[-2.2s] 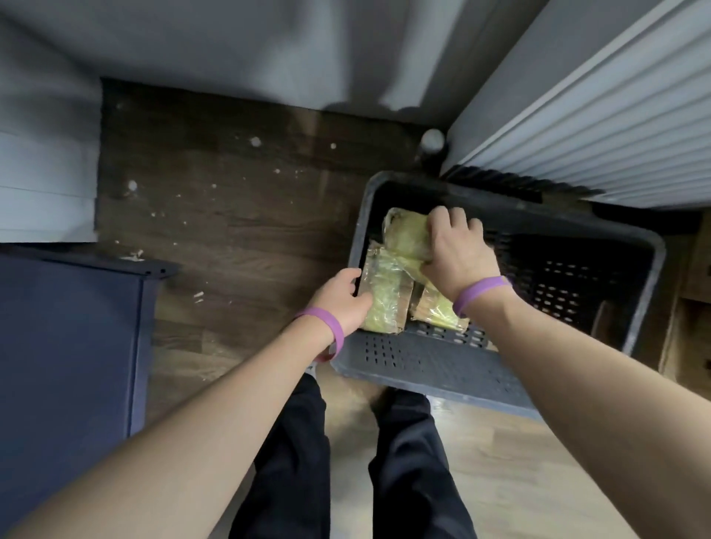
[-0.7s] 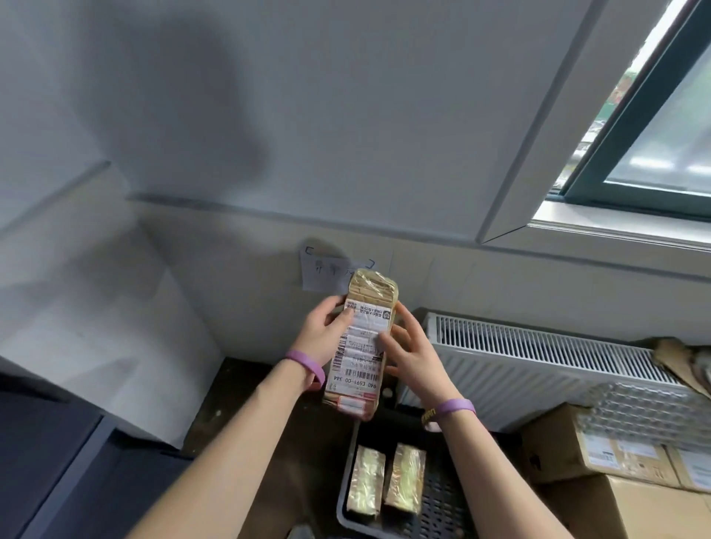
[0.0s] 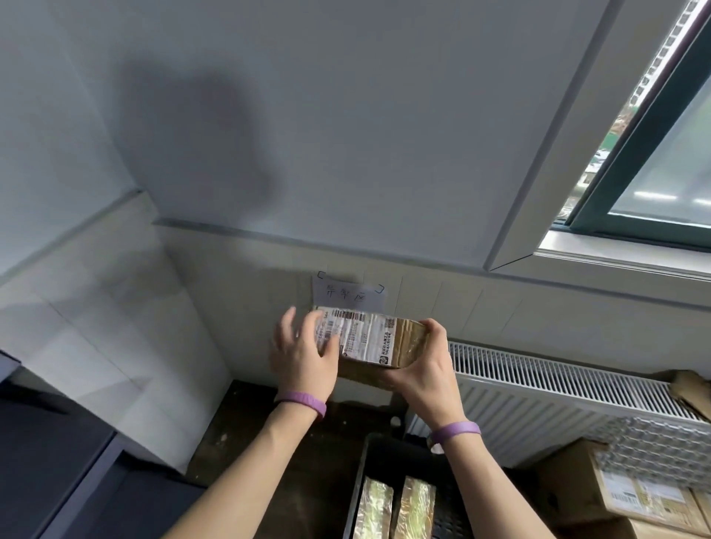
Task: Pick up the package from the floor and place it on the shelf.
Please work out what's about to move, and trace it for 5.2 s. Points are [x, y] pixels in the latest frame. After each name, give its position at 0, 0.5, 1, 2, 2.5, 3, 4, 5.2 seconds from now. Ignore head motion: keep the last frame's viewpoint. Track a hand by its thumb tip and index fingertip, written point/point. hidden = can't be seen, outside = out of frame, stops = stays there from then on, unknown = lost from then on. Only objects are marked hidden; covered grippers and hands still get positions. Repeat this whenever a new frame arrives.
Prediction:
narrow taped package with white barcode label: [369, 342] [356, 341] [347, 345] outside outside hidden hidden hidden
left hand: [331, 335]/[320, 315] [347, 345]/[329, 304] [333, 349]/[321, 307] outside unknown
right hand: [368, 372]/[415, 321] [357, 388]/[367, 337] [349, 378]/[360, 340] outside unknown

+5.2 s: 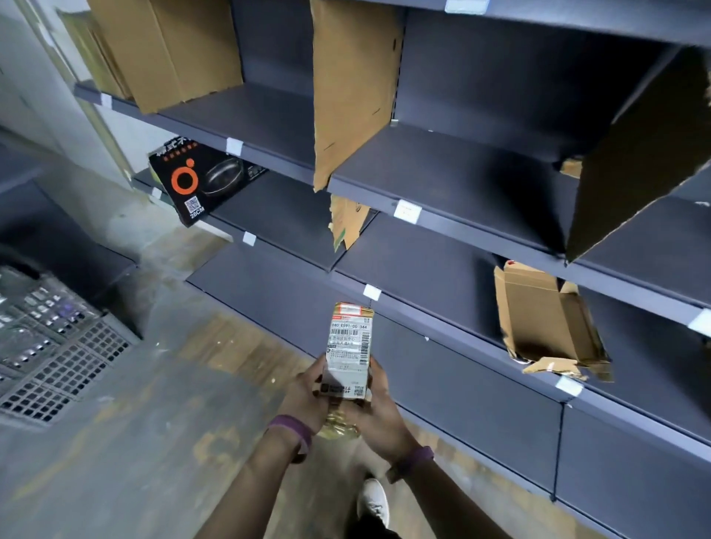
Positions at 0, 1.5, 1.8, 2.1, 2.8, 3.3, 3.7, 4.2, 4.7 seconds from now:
narrow taped package with white barcode label: [348, 360] [396, 283] [398, 280] [397, 282] [401, 273] [402, 263] [402, 263] hidden hidden
left hand: [329, 393]/[349, 361] [380, 282]/[394, 261] [381, 274]/[391, 257] [364, 299]/[379, 275] [378, 277]/[391, 253] [439, 318]/[457, 293] outside outside unknown
right hand: [345, 404]/[361, 354] [388, 284]/[405, 259] [394, 269]/[409, 249] [387, 309]/[395, 279] [400, 288]/[404, 257] [463, 348]/[499, 334] outside unknown

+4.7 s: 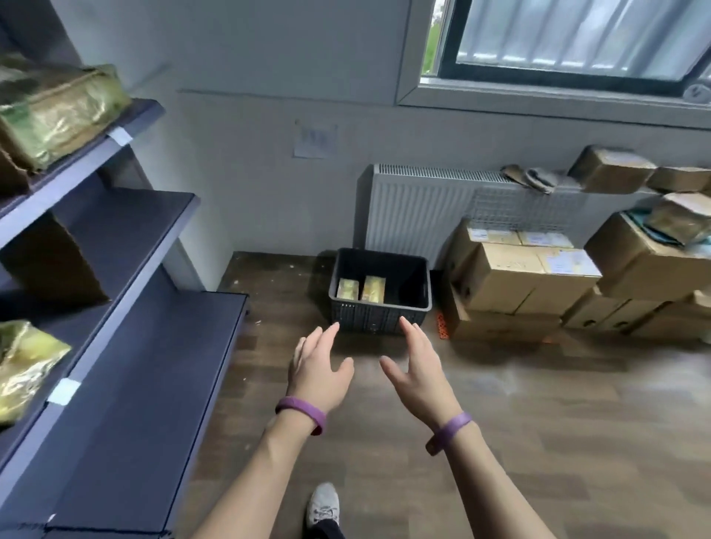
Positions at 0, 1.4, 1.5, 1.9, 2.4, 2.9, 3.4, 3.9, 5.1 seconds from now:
cardboard package with yellow-orange tape and white label: [373, 290] [373, 290] [373, 290] [373, 290] [375, 288] [387, 256] [399, 150] [391, 126] [366, 129]
left hand: [346, 354]/[336, 319] [368, 195]/[363, 188] [368, 198]/[364, 192] [367, 243]/[364, 237] [369, 293]/[365, 285] [382, 260]/[377, 257] [390, 157]/[399, 150] [378, 132]/[366, 123] [352, 116]/[336, 114]
right hand: [382, 356]/[402, 317] [390, 199]/[396, 190] [388, 204]/[394, 197] [382, 246]/[386, 241] [379, 299]/[382, 289] [381, 266]/[390, 257] [391, 159]/[412, 157] [393, 133]/[409, 124] [377, 129]/[378, 120]

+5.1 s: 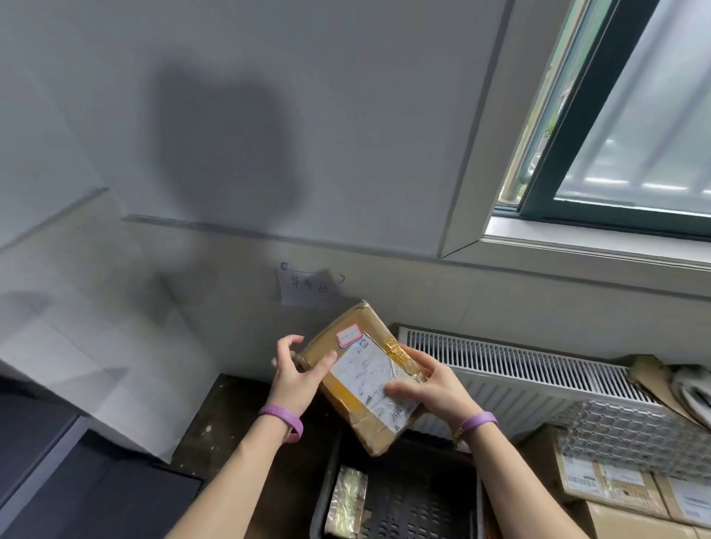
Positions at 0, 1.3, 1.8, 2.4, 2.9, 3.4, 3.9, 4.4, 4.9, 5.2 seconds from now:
cardboard package with yellow-orange tape and white label: [362, 378] outside hidden hidden hidden hidden hidden hidden hidden hidden
left hand: [334, 354]/[307, 336] outside unknown
right hand: [384, 391]/[391, 350] outside unknown

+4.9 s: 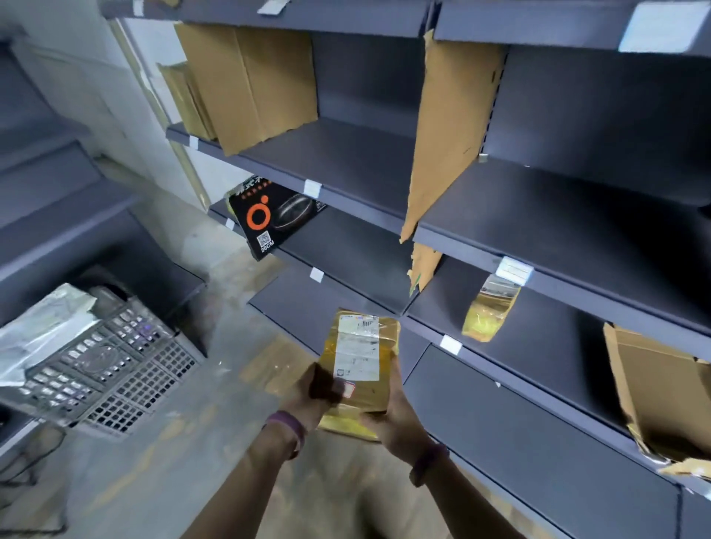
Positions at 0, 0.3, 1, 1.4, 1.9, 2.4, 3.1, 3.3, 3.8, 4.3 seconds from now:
cardboard package with yellow-orange tape and white label: [359, 372] [334, 346] [316, 313] [336, 282] [349, 273] [352, 271] [356, 267] [356, 267] [356, 258] [356, 258]
left hand: [340, 394]/[337, 380] [292, 358]/[298, 331] [253, 301]/[263, 279] [287, 264]/[294, 248] [305, 249]/[314, 234] [296, 252]/[304, 233] [299, 252]/[312, 234] [299, 253]/[313, 234] [329, 279]/[348, 263] [418, 515]/[468, 496]
right hand: [356, 410]/[380, 350] [317, 375]/[334, 320] [269, 322]/[298, 281] [302, 279]/[327, 245] [323, 262]/[345, 232] [319, 273]/[335, 244] [328, 273]/[338, 243] [327, 274]/[338, 243] [342, 300]/[375, 288] outside

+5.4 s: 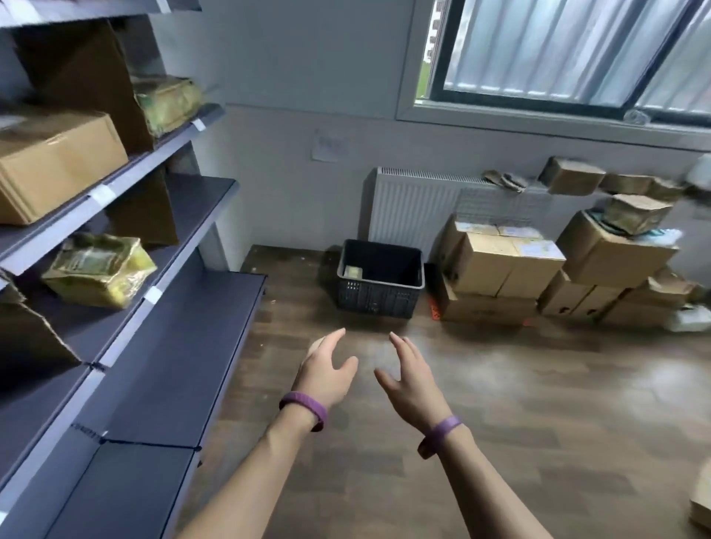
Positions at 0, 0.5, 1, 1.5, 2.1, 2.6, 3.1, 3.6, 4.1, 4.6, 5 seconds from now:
brown printed cardboard package with yellow tape: [352, 272] [352, 272] [352, 272] [352, 272] [352, 272] [354, 274] [368, 238] [374, 165] [368, 147] [366, 138] [364, 140]
left hand: [353, 356]/[346, 328] [371, 249]/[363, 232] [378, 192]/[368, 183] [363, 172]/[359, 168] [357, 228]/[352, 228] [354, 278]/[345, 273] [367, 237]/[362, 239] [361, 163]/[358, 164] [354, 147]/[352, 140] [351, 129]/[348, 127] [352, 133]/[355, 126]
right hand: [376, 366]/[392, 331] [386, 256]/[398, 238] [392, 199]/[398, 188] [376, 183]/[382, 177] [368, 237]/[370, 236] [357, 281]/[362, 274] [361, 244]/[375, 240] [373, 167]/[387, 163] [379, 156]/[379, 147] [374, 136]/[377, 139] [376, 138]/[376, 144]

